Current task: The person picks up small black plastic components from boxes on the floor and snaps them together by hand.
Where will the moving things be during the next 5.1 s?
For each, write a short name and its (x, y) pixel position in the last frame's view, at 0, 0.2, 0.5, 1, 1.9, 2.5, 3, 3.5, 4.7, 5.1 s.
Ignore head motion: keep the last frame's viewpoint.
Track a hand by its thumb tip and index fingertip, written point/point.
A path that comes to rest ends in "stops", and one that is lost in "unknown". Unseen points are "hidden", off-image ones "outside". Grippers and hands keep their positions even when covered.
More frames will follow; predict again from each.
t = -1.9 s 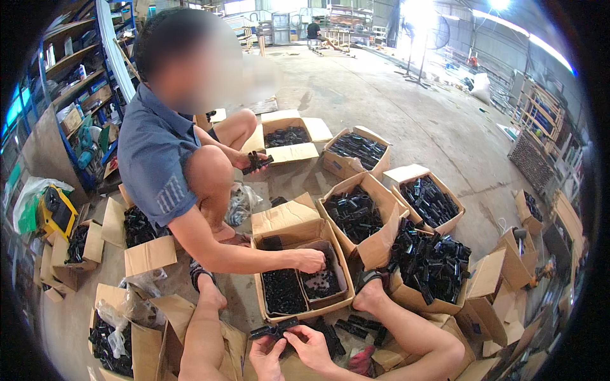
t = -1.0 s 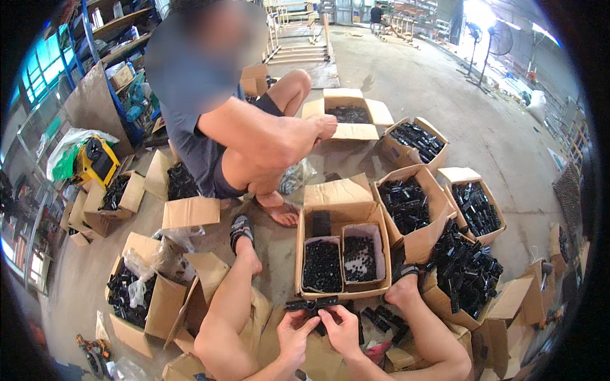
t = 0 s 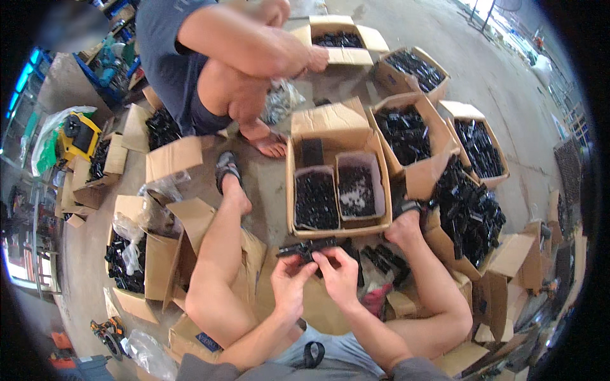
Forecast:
black T-shaped pipe joint: (306, 248) (307, 248) (307, 250) (304, 254) (317, 267) (314, 268) (316, 268) (325, 274) (300, 264) (306, 265)
black pipe joint half-shell: (376, 259) (376, 259) (376, 259) (376, 259) (376, 259) (373, 259) (365, 259) (356, 263) (307, 272) (308, 274)
left hand: (314, 265)/(302, 258) (315, 265)/(303, 257) (314, 268)/(302, 259) (314, 271)/(299, 260) (323, 272)/(321, 256) (314, 269)/(315, 254) (319, 273)/(319, 258) (326, 271)/(326, 259) (301, 263)/(301, 253) (308, 266)/(306, 254)
right hand: (316, 256)/(319, 257) (319, 255)/(321, 255) (314, 258)/(317, 256) (313, 258)/(318, 260) (367, 272)/(371, 259) (368, 270)/(374, 256) (362, 270)/(370, 265) (361, 281)/(363, 263) (340, 222)/(339, 214) (326, 208)/(328, 209)

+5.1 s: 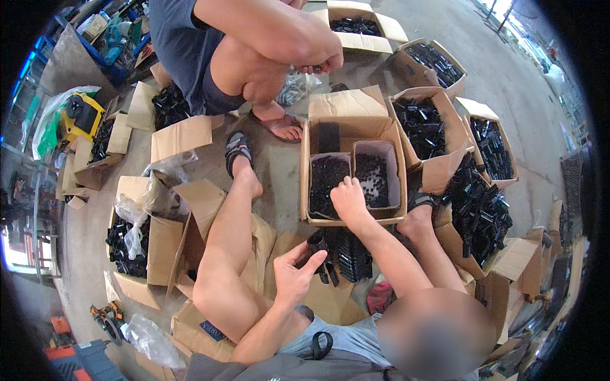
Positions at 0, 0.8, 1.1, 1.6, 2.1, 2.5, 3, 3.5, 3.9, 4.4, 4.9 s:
right hand: (339, 196)/(341, 197) (347, 256)/(348, 250) (342, 261)/(343, 256) (336, 263)/(339, 252) (333, 255)/(332, 248) (356, 208)/(355, 207) (362, 177)/(360, 177) (366, 177)/(365, 173) (363, 231)/(359, 224) (341, 255)/(346, 251) (332, 259)/(335, 257)

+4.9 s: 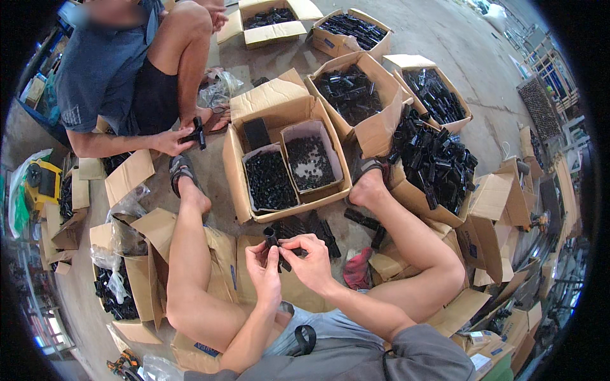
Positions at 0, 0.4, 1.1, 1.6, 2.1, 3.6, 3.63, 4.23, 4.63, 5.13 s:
black T-shaped pipe joint: (274, 244) (275, 243) (280, 240) (282, 240) (276, 239) (268, 238) (268, 239) (270, 239) (278, 245) (302, 246)
black pipe joint half-shell: (284, 252) (287, 250) (292, 245) (294, 242) (288, 244) (279, 246) (279, 246) (280, 248) (290, 245) (310, 243)
left hand: (274, 247)/(267, 246) (276, 246)/(268, 246) (283, 244)/(274, 243) (282, 244)/(273, 242) (277, 241)/(269, 240) (271, 244)/(262, 245) (271, 244)/(262, 246) (272, 244)/(262, 245) (273, 242)/(267, 243) (306, 264)/(310, 256)
right hand: (283, 250)/(286, 247) (285, 248)/(287, 240) (290, 245)/(292, 240) (288, 246)/(289, 237) (286, 242)/(289, 235) (280, 246)/(283, 238) (281, 247)/(283, 239) (281, 247)/(283, 239) (285, 250)/(287, 227) (309, 244)/(307, 231)

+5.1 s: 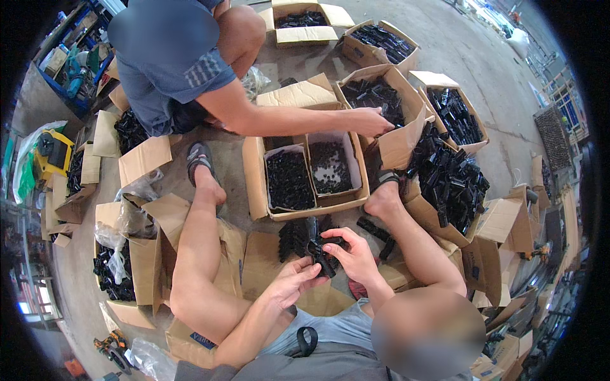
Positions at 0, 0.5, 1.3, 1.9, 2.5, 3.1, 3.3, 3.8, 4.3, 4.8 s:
black T-shaped pipe joint: (317, 248) (311, 244) (299, 251) (294, 251) (298, 255) (297, 255) (296, 246) (308, 234) (300, 231) (306, 229)
black pipe joint half-shell: (326, 246) (319, 244) (306, 245) (300, 250) (301, 253) (300, 253) (303, 243) (317, 230) (308, 229) (317, 228)
left hand: (320, 266)/(323, 259) (319, 265)/(319, 256) (293, 264)/(288, 247) (296, 262)/(286, 243) (299, 263)/(290, 250) (298, 265)/(291, 250) (304, 259)/(293, 247) (298, 252)/(300, 247) (294, 256)/(298, 244) (300, 255)/(299, 248)
right hand: (325, 247)/(325, 234) (323, 243)/(327, 223) (314, 195)/(311, 187) (307, 252)/(300, 246) (308, 257)/(303, 250) (310, 258)/(306, 251) (313, 256)/(306, 248) (339, 175)/(340, 175) (334, 175)/(333, 175) (340, 215)/(336, 209)

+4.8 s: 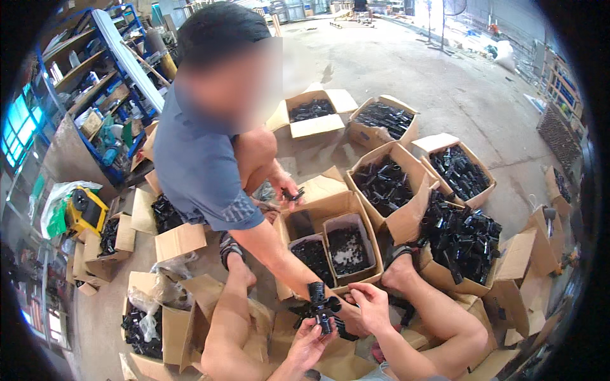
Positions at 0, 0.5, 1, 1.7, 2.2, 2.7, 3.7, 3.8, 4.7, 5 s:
black T-shaped pipe joint: (320, 307) (307, 305) (304, 307) (304, 306) (303, 307) (308, 307) (303, 305) stops
black pipe joint half-shell: (330, 305) (318, 303) (314, 302) (318, 305) (318, 305) (323, 305) (318, 305) stops
left hand: (316, 329)/(315, 323) (309, 328)/(307, 323) (308, 328)/(301, 322) (312, 329)/(301, 323) (311, 329)/(299, 325) (315, 329)/(302, 325) (311, 328)/(297, 326) stops
right hand: (351, 292)/(347, 287) (332, 317)/(331, 311) (322, 321)/(322, 314) (319, 318)/(326, 309) (317, 321)/(318, 316) (321, 321)/(322, 317) (317, 320)/(320, 317) (316, 318)/(318, 316) stops

